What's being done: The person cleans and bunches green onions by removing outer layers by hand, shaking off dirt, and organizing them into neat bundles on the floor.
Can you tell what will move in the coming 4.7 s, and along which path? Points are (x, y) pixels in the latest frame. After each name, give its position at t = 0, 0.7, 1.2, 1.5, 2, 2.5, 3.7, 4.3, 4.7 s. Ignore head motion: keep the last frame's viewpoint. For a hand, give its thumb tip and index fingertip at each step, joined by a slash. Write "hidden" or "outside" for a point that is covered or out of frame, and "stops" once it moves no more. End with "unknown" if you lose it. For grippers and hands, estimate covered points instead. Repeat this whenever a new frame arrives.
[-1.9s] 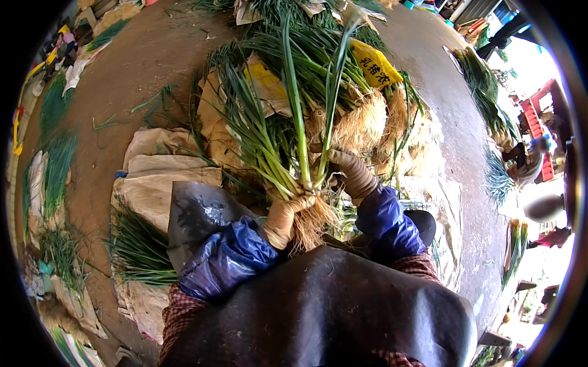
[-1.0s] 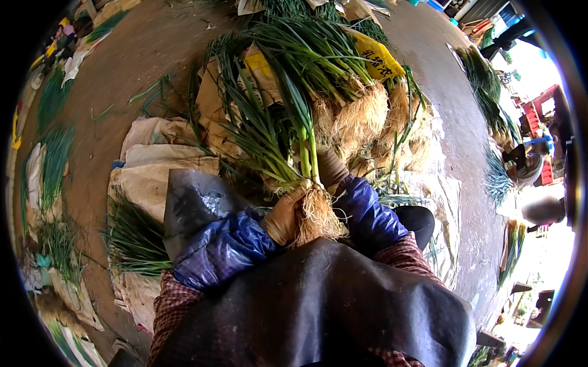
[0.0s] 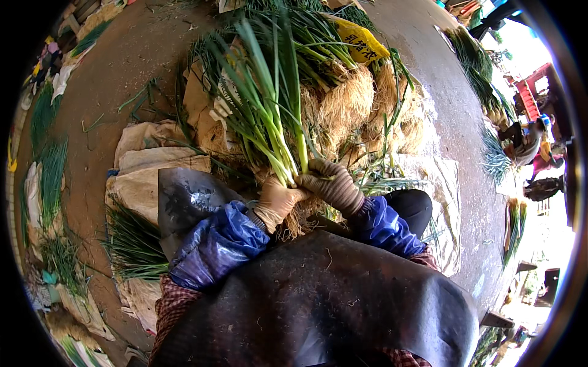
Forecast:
bunch of green onions: (274, 142) (279, 144) (273, 140) (265, 141) (263, 142) (262, 137) (263, 138) (266, 136) (243, 127)
green onion outer leaf: hidden (311, 128) (362, 131) (377, 119) hidden hidden hidden hidden hidden
left hand: (309, 190)/(304, 176) (307, 192)/(303, 182) (300, 186)/(296, 176) (296, 178)/(291, 169) (293, 178)/(285, 170) (295, 175)/(296, 167) (293, 176)/(290, 166) (292, 178)/(294, 172) (278, 164)/(280, 148)
right hand: (304, 182)/(302, 168) (304, 132)/(317, 136) (355, 140)/(344, 144) (388, 137)/(384, 123) (298, 179)/(298, 177) (291, 159)/(286, 159) (290, 165)/(282, 160) (290, 147)/(290, 147) (283, 102)/(287, 94)

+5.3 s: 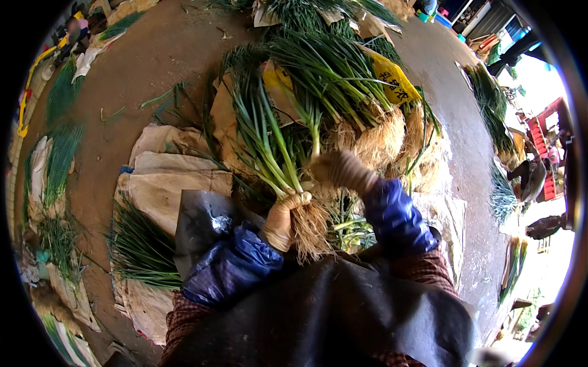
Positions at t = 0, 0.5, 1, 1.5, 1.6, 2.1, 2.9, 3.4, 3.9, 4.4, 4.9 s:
bunch of green onions: (276, 162) (283, 169) (278, 168) (288, 168) (285, 168) (298, 177) (294, 174) (300, 172) (300, 175) (301, 178) (294, 178)
green onion with roots: (314, 136) (316, 154) (316, 156) (326, 153) (348, 142) (343, 153) (339, 157) (321, 167) (322, 170) hidden hidden
left hand: (306, 197)/(309, 189) (313, 200)/(318, 194) (311, 198)/(314, 191) (321, 204)/(322, 199) (316, 204)/(319, 199) (330, 214)/(333, 207) (323, 214)/(328, 208) (315, 219)/(325, 208) (315, 217)/(328, 212) (326, 224)/(332, 216) (315, 218)/(314, 212)
right hand: (315, 167)/(310, 163) (322, 136)/(310, 144) (381, 181)/(372, 182) (335, 180)/(326, 184) (361, 182)/(348, 183) (341, 189)/(332, 185) (333, 186)/(328, 185) (342, 166)/(325, 167) (350, 183)/(343, 187) (331, 166)/(330, 146) (340, 202)/(343, 204)

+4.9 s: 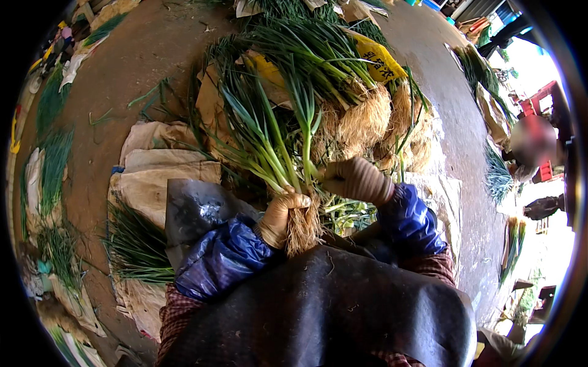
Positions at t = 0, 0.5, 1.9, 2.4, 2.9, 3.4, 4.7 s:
bunch of green onions: (278, 161) (288, 161) (272, 131) (281, 144) (282, 146) (286, 147) (285, 156)
green onion with roots: hidden hidden (331, 91) (308, 133) (307, 133) (309, 135) hidden
left hand: (302, 200)/(301, 193) (307, 195)/(304, 187) (294, 172)/(303, 157) (306, 179)/(314, 167) (304, 181)/(311, 170) (304, 184)/(311, 172) (309, 202)/(312, 195)
right hand: (327, 182)/(330, 184) (376, 227)/(377, 226) (350, 116)/(355, 126) (318, 128)/(313, 140) (352, 146)/(345, 142) (385, 142)/(364, 142) (309, 172)/(314, 171)

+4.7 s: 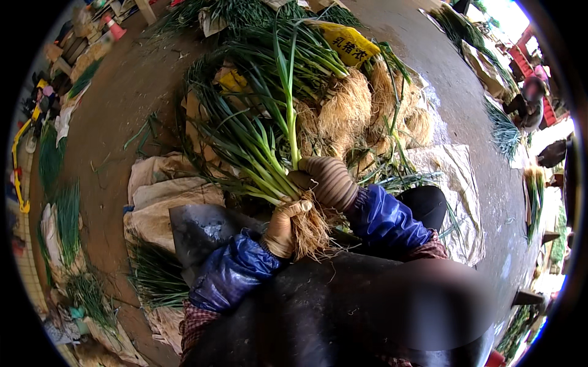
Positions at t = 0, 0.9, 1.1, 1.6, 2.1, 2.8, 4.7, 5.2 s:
bunch of green onions: (268, 167) (271, 162) (272, 163) (273, 169) (276, 170) (276, 167) (278, 175) (285, 176)
left hand: (302, 206)/(304, 199) (296, 205)/(306, 184) (296, 206)/(306, 186) (294, 205)/(305, 187) (294, 204)/(306, 189) (296, 202)/(311, 186) (300, 219)/(312, 202) (304, 223)/(318, 207)
right hand: (295, 177)/(300, 175) (295, 142)/(289, 139) (319, 107)/(299, 103) (320, 156)/(304, 147) (319, 171)/(314, 174) (310, 156)/(299, 167) (308, 137)/(301, 144) (328, 123)/(315, 123)

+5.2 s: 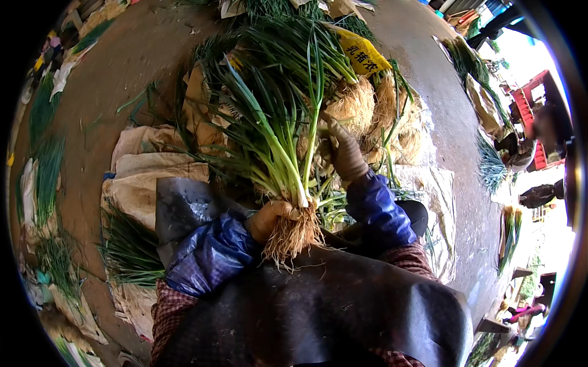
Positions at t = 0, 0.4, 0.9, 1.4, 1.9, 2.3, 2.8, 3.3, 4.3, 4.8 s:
bunch of green onions: (283, 165) (281, 166) (276, 162) (273, 163) (278, 163) (274, 164) (276, 165) (276, 165) (281, 173) (259, 164)
left hand: (294, 214)/(310, 201) (292, 213)/(308, 197) (283, 202)/(304, 186) (281, 200)/(299, 185) (300, 202)/(312, 190) (291, 198)/(306, 189) (296, 202)/(310, 195) (294, 202)/(309, 188) (306, 220)/(320, 202) (280, 227)/(295, 214)
right hand: (333, 122)/(319, 120) (323, 148)/(316, 148) (343, 215)/(341, 209) (379, 221)/(376, 201) (321, 198)/(308, 179) (313, 211)/(316, 209) (306, 187)/(297, 174) (345, 192)/(344, 187) (339, 166)/(333, 153) (360, 79)/(356, 74)

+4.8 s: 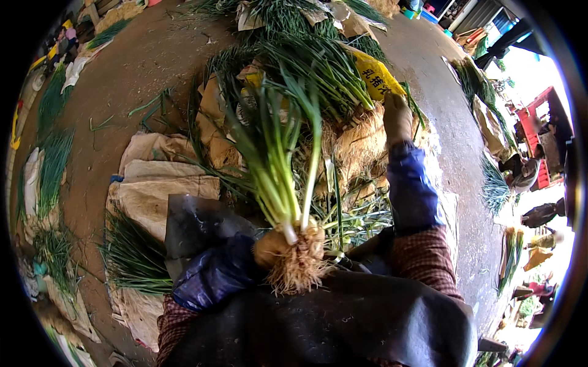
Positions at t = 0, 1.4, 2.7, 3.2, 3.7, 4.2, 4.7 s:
bunch of green onions: (278, 188) (268, 173) (273, 164) (280, 175) (287, 174) (284, 181) (272, 172)
green onion with roots: hidden (394, 84) (311, 135) (326, 146) (315, 159) hidden hidden
left hand: (297, 250)/(311, 237) (284, 210)/(307, 193) (292, 209)/(297, 214) (300, 205)/(318, 213) (301, 208)/(316, 202) (326, 210)/(340, 208) (324, 197)/(334, 195)
right hand: (374, 105)/(371, 99) (406, 127)/(392, 116) (312, 150)/(308, 153) (330, 178)/(321, 191) (370, 204)/(373, 203) (337, 137)/(342, 123) (407, 158)/(408, 151)

